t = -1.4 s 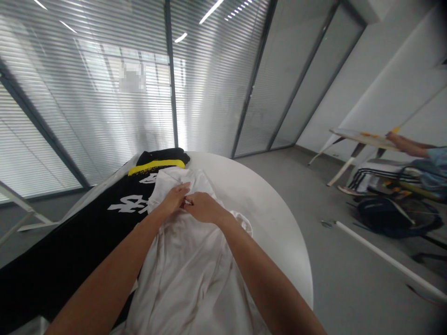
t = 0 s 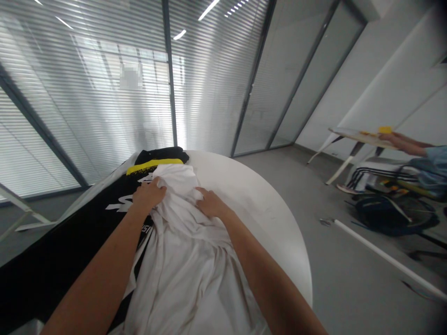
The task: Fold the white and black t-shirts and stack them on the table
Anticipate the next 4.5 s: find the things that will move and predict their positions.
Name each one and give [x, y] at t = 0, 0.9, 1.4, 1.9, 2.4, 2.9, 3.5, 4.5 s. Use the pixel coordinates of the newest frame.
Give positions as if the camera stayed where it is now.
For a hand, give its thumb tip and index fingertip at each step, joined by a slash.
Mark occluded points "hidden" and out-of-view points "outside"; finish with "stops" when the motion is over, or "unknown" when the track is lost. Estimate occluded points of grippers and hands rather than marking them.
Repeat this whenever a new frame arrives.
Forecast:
white t-shirt: [187, 256] [203, 257] [203, 252] [201, 252] [201, 246] [200, 238] [202, 221] [209, 210]
left hand: [163, 186]/[156, 179] [189, 198]/[190, 187] [192, 201]/[194, 194] [189, 202]/[194, 191] [188, 202]/[194, 195] [191, 203]/[195, 195] [192, 204]/[195, 193] [196, 199]/[200, 191]

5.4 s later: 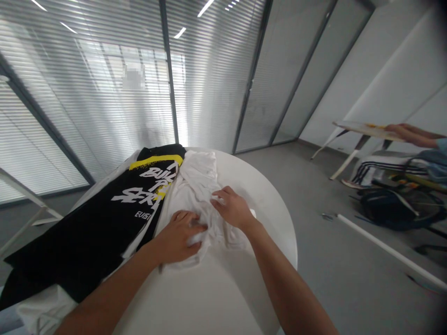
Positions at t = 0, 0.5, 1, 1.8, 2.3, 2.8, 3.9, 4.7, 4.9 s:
white t-shirt: [197, 207] [202, 213] [197, 218] [191, 217] [190, 216] [188, 216] [186, 217] [191, 219] [191, 218]
left hand: [199, 246]/[207, 231] [188, 273]/[201, 230] [190, 227]/[196, 222] [195, 223]/[192, 196] [176, 207]/[179, 193] [176, 206]/[176, 204] [160, 220]/[163, 220] [177, 214]/[172, 222] [182, 221]/[173, 228]
right hand: [215, 200]/[214, 195] [233, 236]/[227, 197] [218, 199]/[213, 192] [208, 212]/[203, 186] [215, 214]/[204, 201] [196, 213]/[195, 216] [198, 220]/[206, 219] [210, 218]/[210, 222] [207, 220]/[206, 215]

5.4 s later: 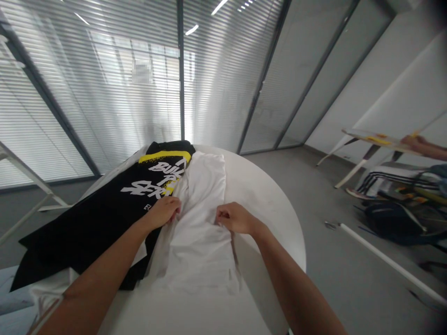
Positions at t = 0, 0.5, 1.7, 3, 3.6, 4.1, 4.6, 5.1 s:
white t-shirt: [200, 221] [199, 223] [200, 224] [200, 218] [199, 221] [201, 227] [202, 244] [202, 250]
left hand: [182, 203]/[178, 215] [181, 199]/[179, 206] [176, 258]/[190, 218] [216, 272]/[210, 267] [208, 299]/[214, 302] [197, 220]/[199, 212] [197, 216]/[199, 215] [197, 216]/[201, 208]
right hand: [221, 220]/[219, 222] [221, 223]/[217, 223] [226, 218]/[220, 213] [224, 207]/[224, 211] [222, 204]/[218, 197] [228, 210]/[217, 194] [224, 211]/[213, 204] [217, 210]/[213, 205]

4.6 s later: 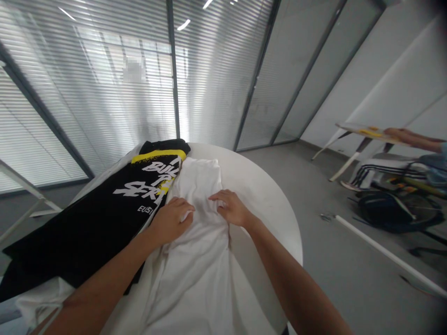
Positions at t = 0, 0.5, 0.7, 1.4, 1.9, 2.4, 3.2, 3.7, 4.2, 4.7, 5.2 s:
white t-shirt: [198, 244] [198, 250] [198, 251] [198, 251] [200, 246] [201, 249] [201, 247] [200, 249] [200, 249] [199, 247] [198, 254]
left hand: [192, 216]/[194, 214] [192, 215]/[196, 207] [191, 213]/[193, 215] [180, 204]/[181, 197] [192, 187]/[187, 179] unknown
right hand: [219, 209]/[209, 202] [212, 208]/[208, 204] [214, 206]/[209, 203] [218, 203]/[213, 192] [222, 191]/[220, 180] [224, 191]/[225, 189] [225, 189]/[229, 175] [221, 195]/[223, 186] [220, 198]/[214, 190] [225, 189]/[228, 175] [223, 193]/[221, 179]

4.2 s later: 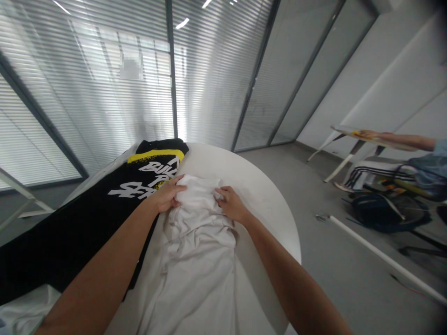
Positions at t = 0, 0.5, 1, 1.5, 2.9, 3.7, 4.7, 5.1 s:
right hand: [219, 200]/[213, 191] [224, 191]/[227, 176] [222, 194]/[220, 180] [228, 191]/[223, 191] [221, 198]/[219, 189] [219, 193]/[216, 186] [224, 196]/[218, 181] [230, 191]/[227, 174]

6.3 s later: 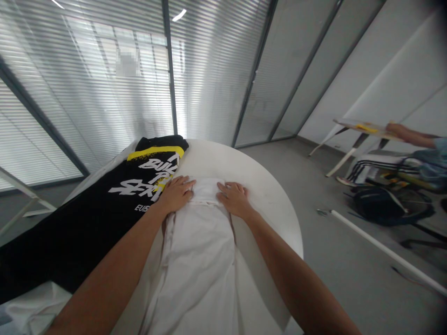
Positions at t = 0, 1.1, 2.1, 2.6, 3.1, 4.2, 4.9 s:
white t-shirt: [198, 251] [199, 251] [197, 250] [197, 248] [195, 247] [190, 254] [189, 255]
left hand: [191, 191]/[196, 181] [185, 180]/[179, 176] [184, 182]/[175, 168] [184, 182]/[181, 171] [184, 182]/[182, 168] [177, 181]/[183, 178] [190, 185]/[193, 179]
right hand: [219, 194]/[218, 185] [223, 188]/[220, 178] [226, 190]/[224, 189] [227, 188]/[225, 185] [228, 184]/[228, 181] [224, 193]/[217, 191] [208, 203]/[203, 189]

